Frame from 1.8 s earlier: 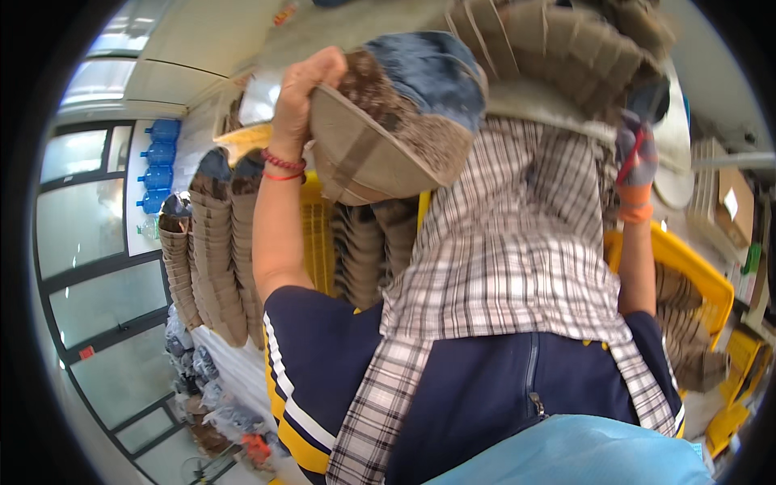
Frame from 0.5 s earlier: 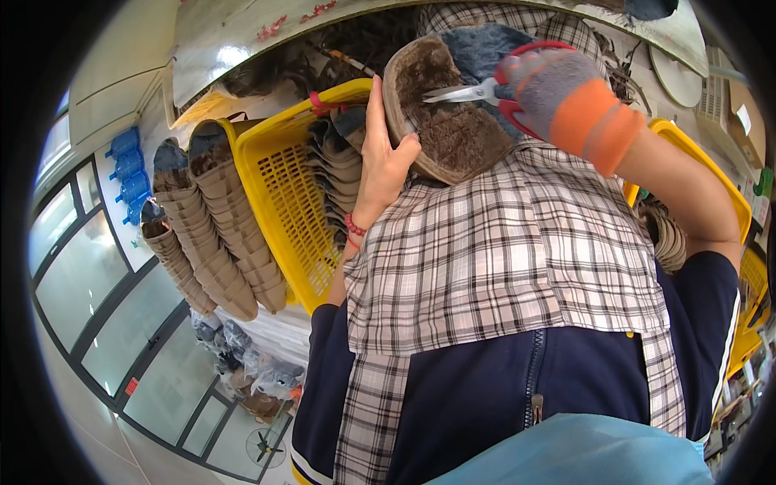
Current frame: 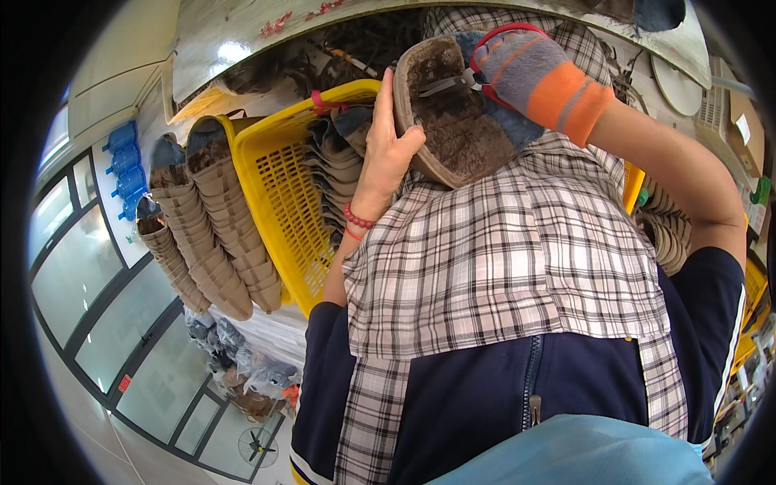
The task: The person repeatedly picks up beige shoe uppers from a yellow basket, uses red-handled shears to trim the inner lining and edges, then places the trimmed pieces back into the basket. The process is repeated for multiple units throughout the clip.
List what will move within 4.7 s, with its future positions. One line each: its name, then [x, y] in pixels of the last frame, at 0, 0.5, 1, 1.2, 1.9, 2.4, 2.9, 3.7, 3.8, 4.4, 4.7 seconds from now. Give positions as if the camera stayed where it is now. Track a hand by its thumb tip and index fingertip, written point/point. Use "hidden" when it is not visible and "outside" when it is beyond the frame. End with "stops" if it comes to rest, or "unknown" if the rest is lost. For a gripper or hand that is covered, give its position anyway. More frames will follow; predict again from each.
red-handled shears: [470, 78] [483, 84] [484, 126] [480, 128] [506, 64] [727, 97] hidden hidden hidden outside outside
beige fur-lined shoe upper: [461, 109] [457, 111] [458, 111] [459, 110] [474, 111] [702, 78] outside outside hidden outside outside
left hand: [419, 128]/[392, 74] [418, 131]/[390, 76] [421, 132]/[394, 75] [423, 132]/[395, 74] [402, 98]/[395, 64] unknown
right hand: [508, 76]/[493, 53] [515, 96]/[517, 60] [506, 114]/[511, 106] [510, 115]/[510, 106] [484, 105]/[489, 96] [689, 60]/[711, 67] unknown

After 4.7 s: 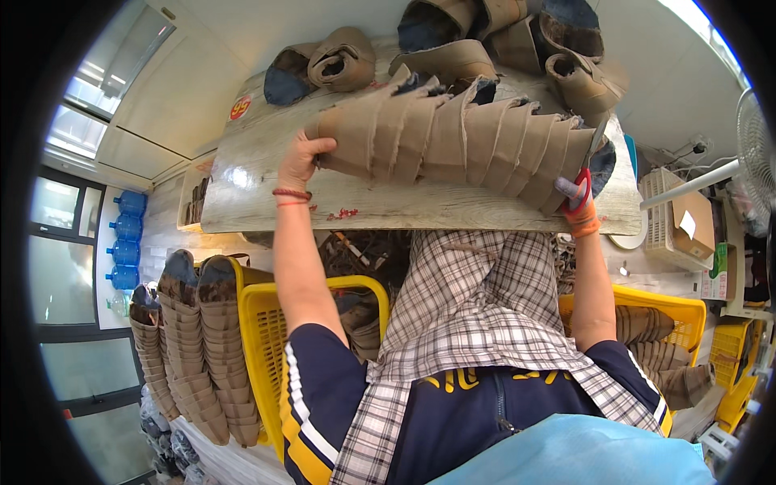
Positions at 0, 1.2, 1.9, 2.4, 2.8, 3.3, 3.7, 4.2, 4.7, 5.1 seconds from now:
red-handled shears: [586, 172] [562, 156] [584, 175] [585, 185] [589, 180] [569, 227] [496, 277] [492, 276] [493, 301] [467, 317]
nested stack of beige shoe uppers: [458, 139] [465, 149] [502, 153] stops
beige fur-lined shoe upper: [443, 63] [443, 63] [443, 63] [464, 51] [420, 110] [446, 298] [441, 295] [449, 299] [447, 311] [446, 314]
left hand: [335, 141]/[342, 120] [347, 185]/[364, 159] [338, 114]/[330, 113] [464, 38]/[458, 36] [341, 72]/[334, 105] [418, 271]/[422, 262] [400, 276]/[413, 258] [410, 273]/[423, 253] [416, 299]/[434, 264] [418, 303]/[438, 271]
right hand: [561, 184]/[557, 157] [536, 157]/[534, 136] [567, 171]/[567, 166] [568, 179]/[569, 176] [579, 174]/[576, 171] [560, 237]/[568, 224] [516, 277]/[513, 257] [516, 276]/[508, 254] [508, 308]/[512, 288] [495, 318]/[496, 306]

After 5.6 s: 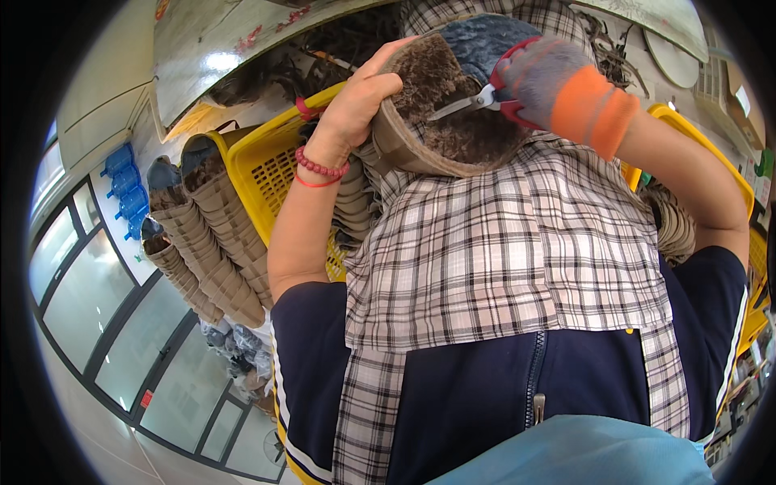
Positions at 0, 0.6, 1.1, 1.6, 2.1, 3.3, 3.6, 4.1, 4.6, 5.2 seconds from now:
red-handled shears: [487, 98] [470, 67] [520, 55] [397, 89] [515, 120] [492, 108] [556, 87] [675, 56] hidden outside
beige fur-lined shoe upper: [449, 99] [452, 93] [456, 94] [475, 88] [472, 101] [468, 95] [473, 91] [650, 38] hidden hidden
left hand: [400, 85]/[424, 42] [397, 66]/[420, 40] [395, 70]/[421, 39] [375, 45]/[417, 51] [406, 114]/[402, 96] [397, 146]/[397, 109] [394, 146]/[395, 108] outside unknown
right hand: [524, 101]/[522, 77] [509, 58]/[494, 34] [533, 68]/[539, 37] [418, 117]/[431, 94] [532, 131]/[541, 102] [532, 116]/[529, 109] [557, 130]/[577, 90] [631, 42]/[652, 24] unknown

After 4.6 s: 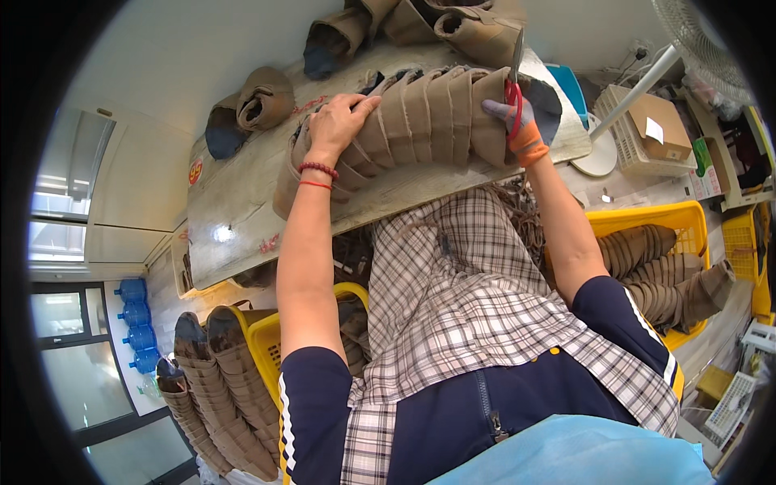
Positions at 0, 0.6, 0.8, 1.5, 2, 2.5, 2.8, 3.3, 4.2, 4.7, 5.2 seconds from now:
red-handled shears: [513, 87] [516, 130] [545, 163] [547, 194] [437, 271] [411, 289] [411, 289] [447, 265] [453, 299] [455, 306] [510, 210]
beige fur-lined shoe upper: [264, 98] [264, 98] [261, 104] [245, 211] [396, 282] [399, 289] [400, 290] [404, 288] [405, 288] [405, 287] [449, 235]
left hand: [375, 101]/[363, 100] [318, 90]/[323, 82] [255, 131]/[251, 121] [184, 272]/[196, 253] [339, 310]/[348, 298] [344, 314]/[353, 299] [343, 312]/[354, 298] [345, 315]/[355, 301] [340, 310]/[354, 295] [343, 299]/[353, 283] [407, 213]/[424, 198]
right hand: [482, 104]/[484, 87] [522, 121]/[501, 119] [566, 156]/[537, 146] [535, 203]/[524, 187] [453, 272]/[450, 253] [430, 284]/[434, 273] [439, 290]/[430, 267] [463, 278]/[462, 247] [469, 304]/[469, 282] [472, 309]/[473, 290] [460, 250]/[467, 212]

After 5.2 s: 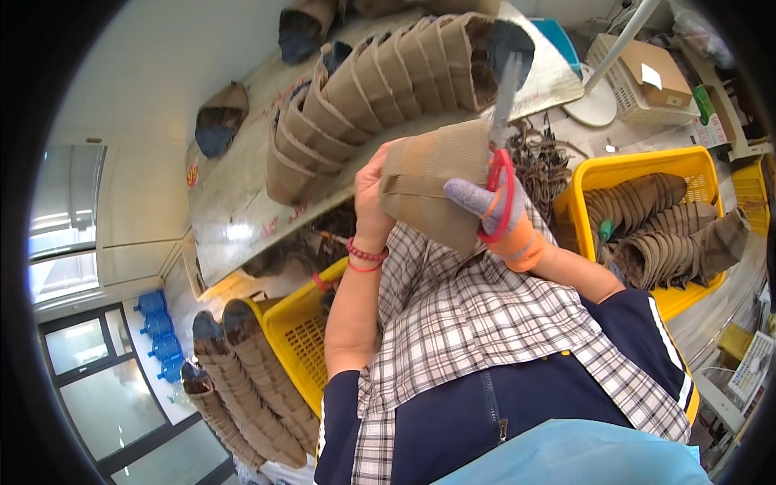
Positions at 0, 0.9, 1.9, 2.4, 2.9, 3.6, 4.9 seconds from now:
red-handled shears: [498, 148] [529, 80] [618, 147] [509, 240] [439, 262] [424, 267] [439, 247]
beige fur-lined shoe upper: [443, 182] [528, 65] [552, 63] stops
beige fur-lined shoe upper: [222, 119] [222, 119] [207, 122] [373, 287] [415, 283] [417, 277] [418, 268]
left hand: [399, 166]/[413, 150] [342, 66]/[334, 58] [170, 141]/[182, 142] [299, 275]/[282, 289] [370, 290]/[355, 261] [357, 289]/[358, 267] [372, 302]/[360, 258]
right hand: [451, 192]/[456, 156] [517, 73]/[504, 65] [608, 142]/[595, 131] [475, 250]/[459, 220] [453, 274]/[454, 252] [455, 259]/[440, 237] [452, 263]/[460, 239]

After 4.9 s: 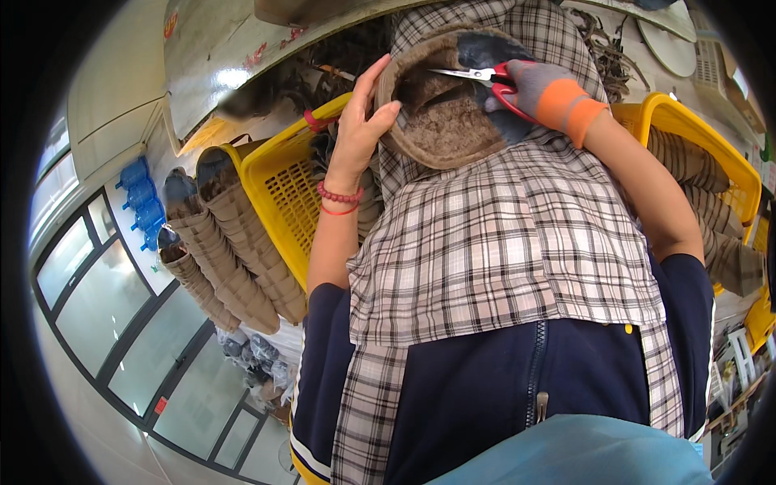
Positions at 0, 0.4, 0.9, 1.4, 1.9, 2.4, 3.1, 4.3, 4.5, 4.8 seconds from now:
red-handled shears: [485, 76] [482, 92] [458, 99] [466, 101] [448, 109] [502, 86] [713, 59] [666, 37] [684, 74] [697, 89]
beige fur-lined shoe upper: [451, 97] [444, 88] [438, 95] [428, 99] [429, 96] [432, 96] [648, 31] outside stops
left hand: [398, 106]/[391, 59] [349, 97]/[361, 85] [391, 132]/[398, 121] [391, 138]/[395, 123] [392, 138]/[395, 123] [394, 139]/[397, 124] outside unknown
right hand: [498, 95]/[510, 77] [498, 112]/[509, 89] [477, 111]/[487, 106] [486, 121]/[492, 86] [488, 114]/[482, 101] [521, 110]/[527, 79] [660, 27]/[679, 26] [675, 39]/[642, 13] [681, 70]/[658, 48] [695, 91]/[671, 65]

